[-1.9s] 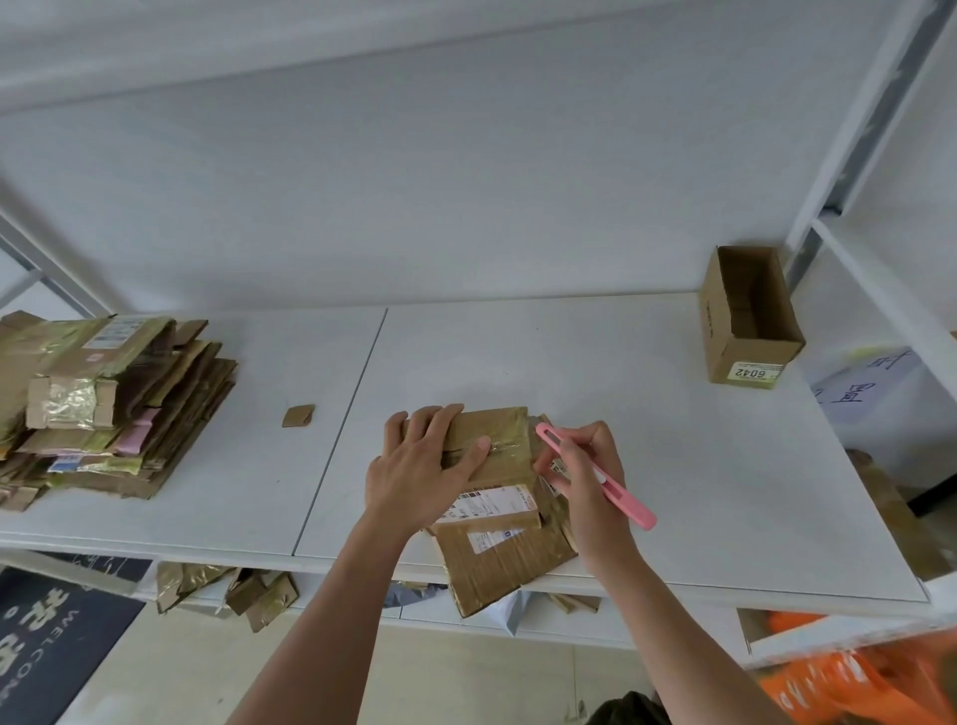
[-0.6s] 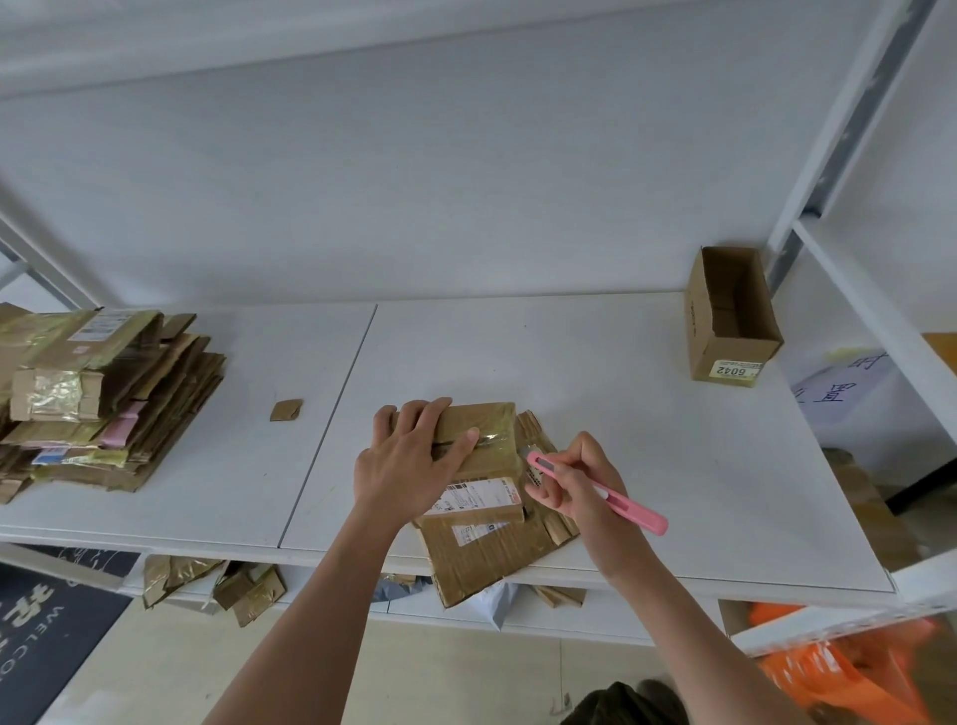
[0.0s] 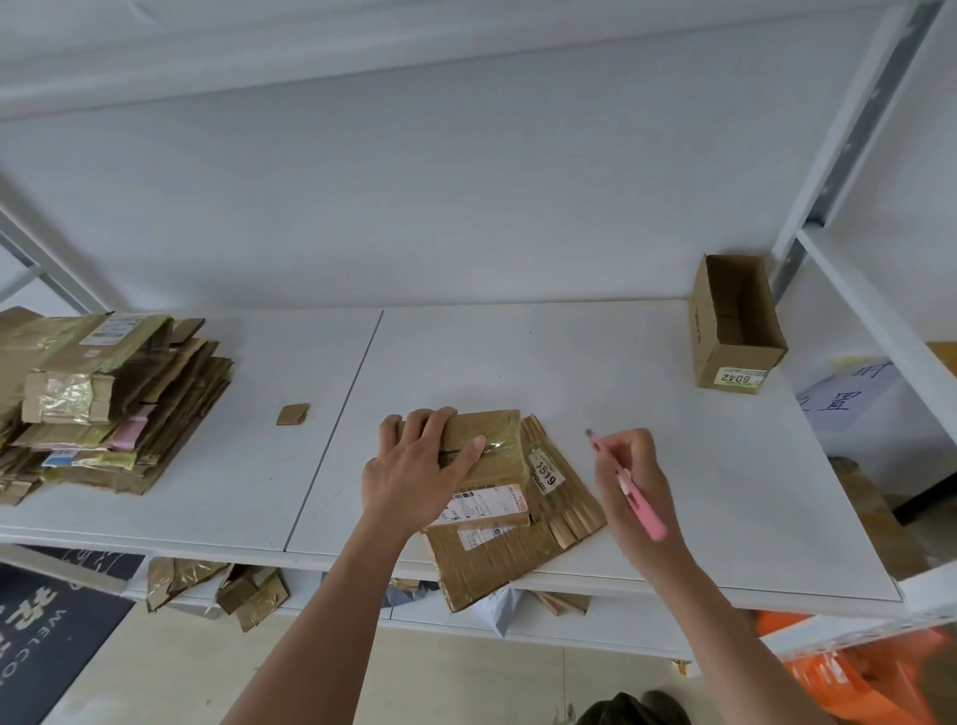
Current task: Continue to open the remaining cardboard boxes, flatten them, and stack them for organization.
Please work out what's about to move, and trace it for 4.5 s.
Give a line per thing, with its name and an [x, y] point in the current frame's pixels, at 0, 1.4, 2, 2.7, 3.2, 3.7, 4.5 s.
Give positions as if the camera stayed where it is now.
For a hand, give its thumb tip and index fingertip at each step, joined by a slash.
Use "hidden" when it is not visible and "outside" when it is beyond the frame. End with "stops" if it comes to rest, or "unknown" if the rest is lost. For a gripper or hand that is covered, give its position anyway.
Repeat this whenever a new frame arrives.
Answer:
pink utility knife: [628, 487] [600, 461] stops
small taped cardboard box labeled 6367: [476, 466] [461, 449] [452, 446] [453, 444] [461, 409] [460, 413] [454, 433]
left hand: [477, 433]/[455, 407] [437, 481]/[403, 416] [433, 471]/[389, 411] [431, 462]/[398, 423] [470, 442]/[448, 398] [469, 455]/[450, 413] [453, 460]/[457, 449]
right hand: [596, 452]/[605, 458] [490, 468]/[483, 414] [485, 452]/[476, 406] [484, 439]/[479, 397] [480, 427]/[468, 369] [477, 446]/[464, 383] [450, 464]/[450, 447]

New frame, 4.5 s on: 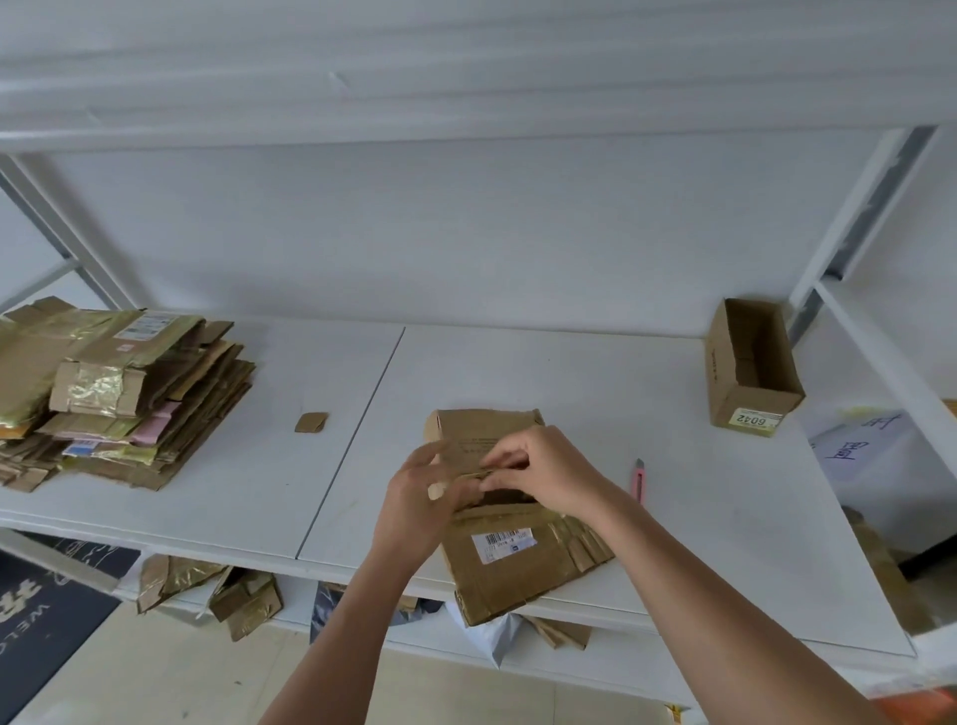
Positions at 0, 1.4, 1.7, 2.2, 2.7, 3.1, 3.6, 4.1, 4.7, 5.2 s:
pink utility knife: [639, 486] [639, 486] [639, 486] [639, 486] [639, 486] [639, 486] [639, 513] [624, 455] [544, 452] [524, 461]
small taped cardboard box labeled 6367: [481, 453] [499, 414] [499, 438] [501, 434] [484, 433] [467, 422] [464, 411] [472, 411] [484, 427] [483, 425]
left hand: [478, 479]/[483, 468] [471, 451]/[478, 450] [465, 487]/[465, 502] [460, 479]/[467, 489] [435, 459]/[424, 455] [482, 461]/[454, 441] [466, 448]/[435, 425] [467, 454]/[439, 423] [494, 477]/[468, 438] [479, 477]/[461, 454]
right hand: [476, 483]/[476, 467] [505, 423]/[533, 382] [515, 463]/[529, 420] [513, 461]/[529, 414] [495, 467]/[511, 451] [478, 447]/[486, 430] [641, 534]/[626, 488] [631, 451]/[644, 447] [500, 431]/[505, 432] [480, 446]/[491, 449]

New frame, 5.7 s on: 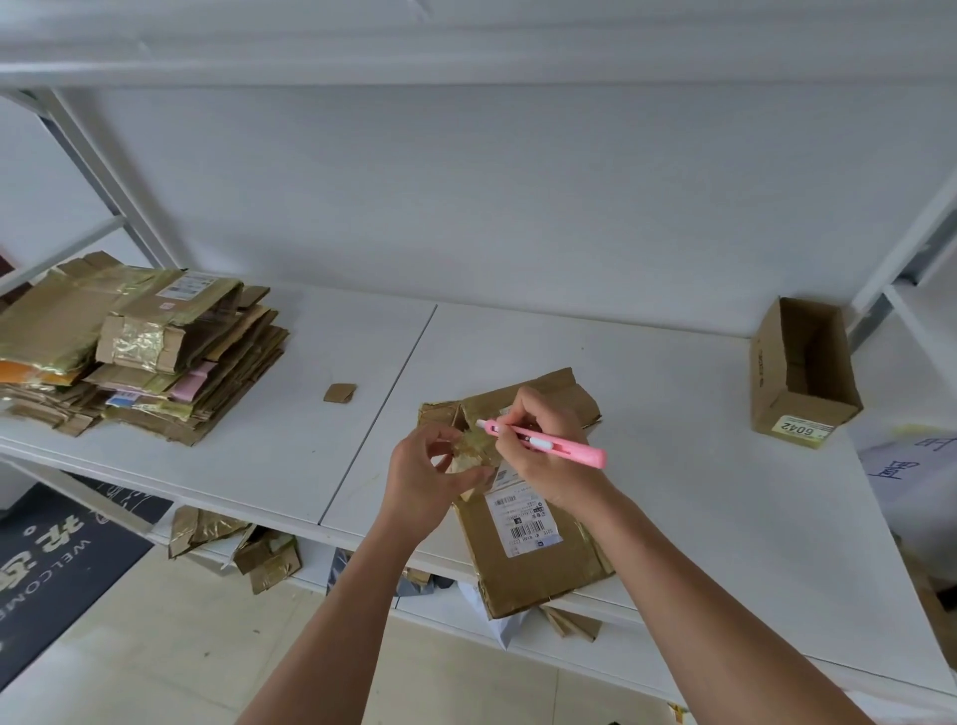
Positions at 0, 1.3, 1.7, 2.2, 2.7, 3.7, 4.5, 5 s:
pink utility knife: [543, 442] [506, 472] [490, 461] [482, 455] [493, 447] [506, 460] [527, 447] [661, 505]
small taped cardboard box labeled 6367: [501, 411] [481, 431] [476, 427] [467, 423] [475, 425] [477, 432] [486, 431] [510, 403]
left hand: [491, 470]/[462, 444] [482, 489]/[447, 469] [460, 475]/[449, 461] [448, 474]/[439, 467] [454, 457]/[447, 452] [454, 468]/[446, 465] [447, 465]/[443, 463] [472, 423]/[471, 428]
right hand: [495, 428]/[507, 434] [473, 464]/[484, 467] [463, 451]/[470, 452] [459, 453]/[469, 455] [470, 444]/[481, 447] [474, 463]/[490, 464] [487, 443]/[513, 451] [661, 500]/[660, 477]

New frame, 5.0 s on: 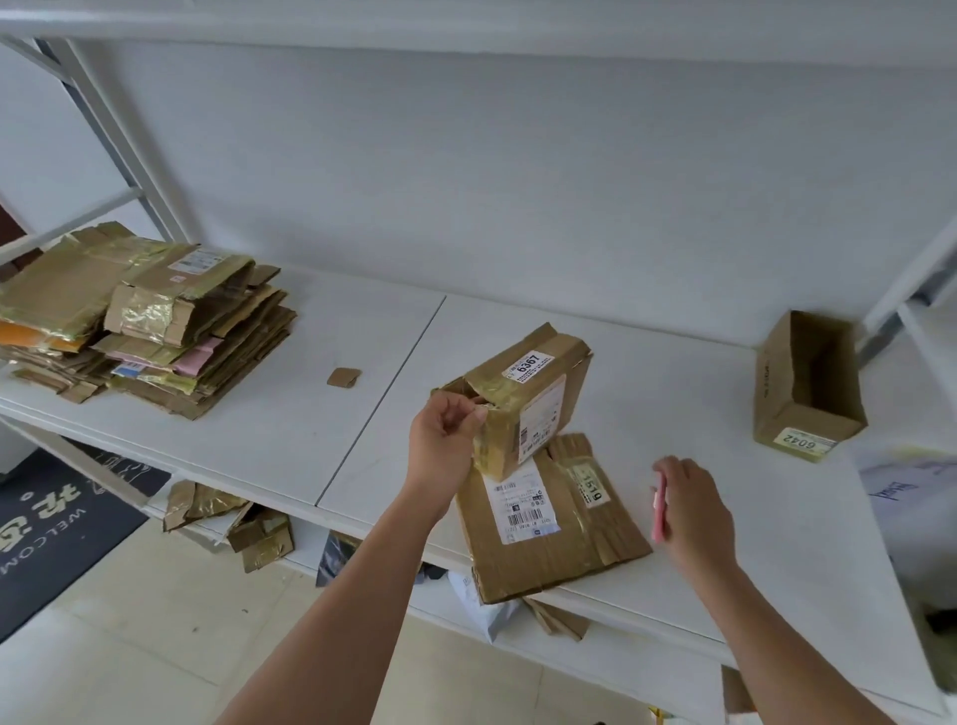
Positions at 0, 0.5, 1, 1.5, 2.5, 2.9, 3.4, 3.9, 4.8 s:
small taped cardboard box labeled 6367: [516, 396] [535, 382] [509, 381] [497, 392] [493, 456] [489, 459] [491, 446] [510, 426] [530, 485]
left hand: [477, 413]/[475, 418] [522, 415]/[517, 421] [477, 442]/[479, 377] [459, 410]/[467, 394] [432, 427]/[441, 453] [432, 430]/[440, 456] [486, 445]/[430, 402] [458, 463]/[458, 411] [469, 506]/[466, 500]
right hand: [659, 504]/[659, 481] [493, 444]/[560, 383] [519, 429]/[543, 372] [559, 403]/[549, 414] [518, 450]/[561, 391] [514, 476]/[541, 411] [551, 433]/[544, 395] [569, 411]/[552, 375] [617, 481]/[608, 462]

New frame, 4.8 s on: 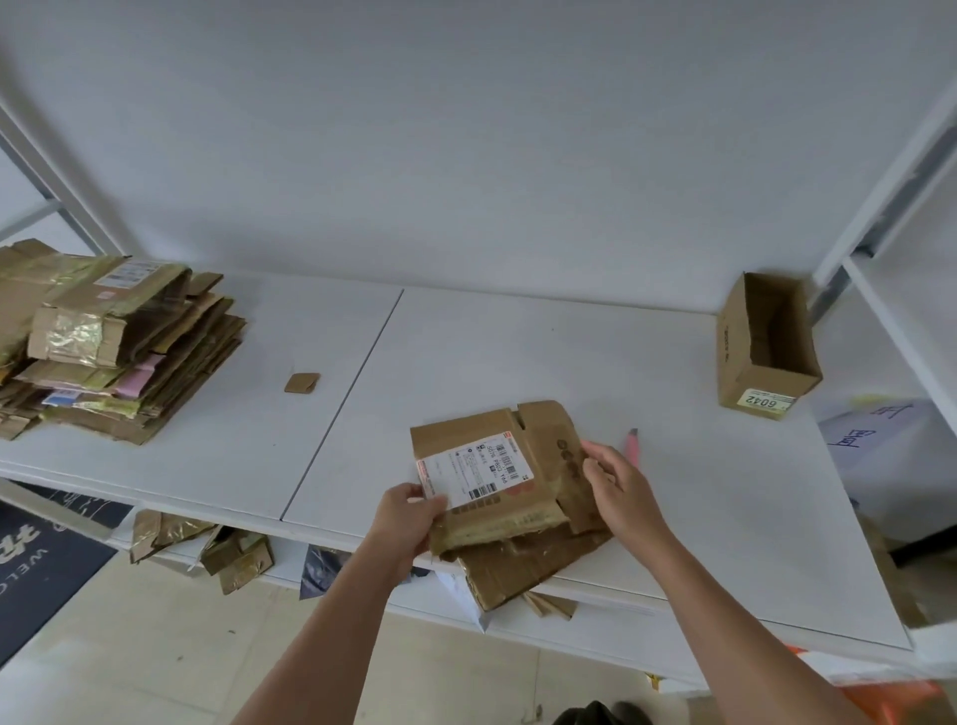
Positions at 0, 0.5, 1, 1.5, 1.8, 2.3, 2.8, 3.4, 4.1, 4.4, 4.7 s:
small taped cardboard box labeled 6367: [501, 474] [504, 492] [481, 488] [482, 489] [479, 489] [463, 466] [394, 395] [196, 381] [118, 298] [157, 319] [168, 330]
flattened cardboard box labeled 1519: [523, 562] [522, 580] [489, 560] hidden hidden hidden hidden hidden hidden hidden hidden
left hand: [441, 502]/[437, 496] [463, 518]/[447, 519] [413, 507]/[412, 443] [452, 487]/[413, 451] [454, 482]/[394, 449] [406, 461]/[395, 434] [310, 410]/[218, 406] [86, 433]/[86, 433] [20, 305]/outside [63, 343]/[83, 311] [105, 340]/[120, 318]
right hand: [587, 460]/[577, 442] [558, 494]/[585, 459] [514, 506]/[548, 421] [500, 471]/[510, 430] [503, 468]/[508, 432] [490, 457]/[498, 365] [446, 400]/[446, 384] [205, 386]/[247, 338] [93, 294]/[146, 269] [130, 332]/[164, 317] [131, 335]/[148, 309]

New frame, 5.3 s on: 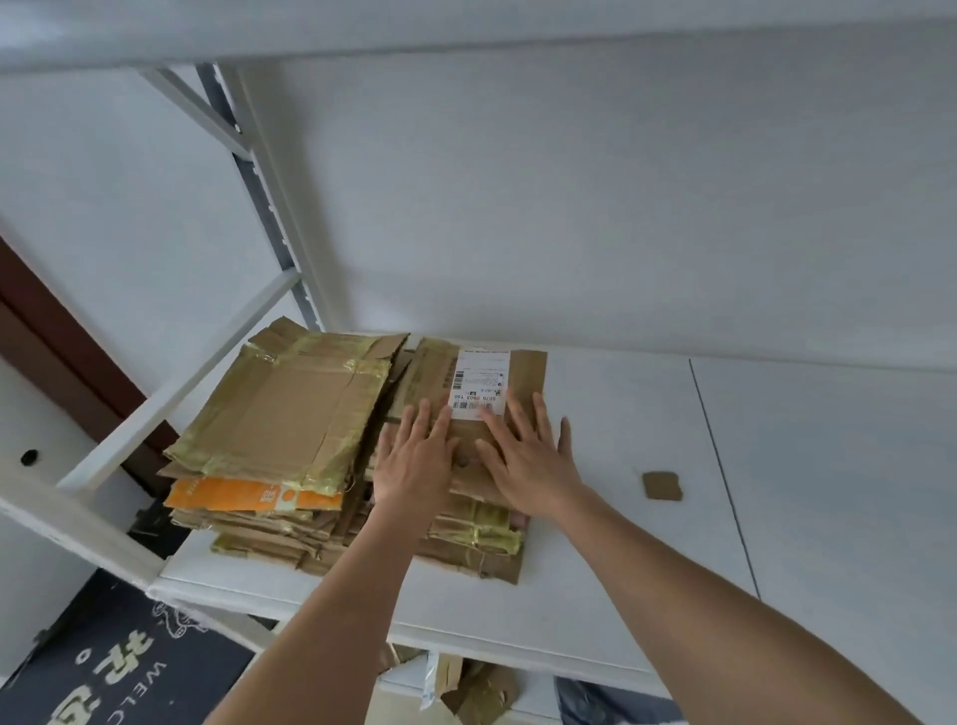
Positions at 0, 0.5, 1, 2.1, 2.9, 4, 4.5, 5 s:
small taped cardboard box labeled 6367: [468, 416] [469, 392] stops
left hand: [450, 432]/[443, 396] [695, 466]/[685, 413] outside outside outside outside outside outside
right hand: [479, 438]/[481, 400] [770, 503]/[771, 443] outside outside outside outside outside outside

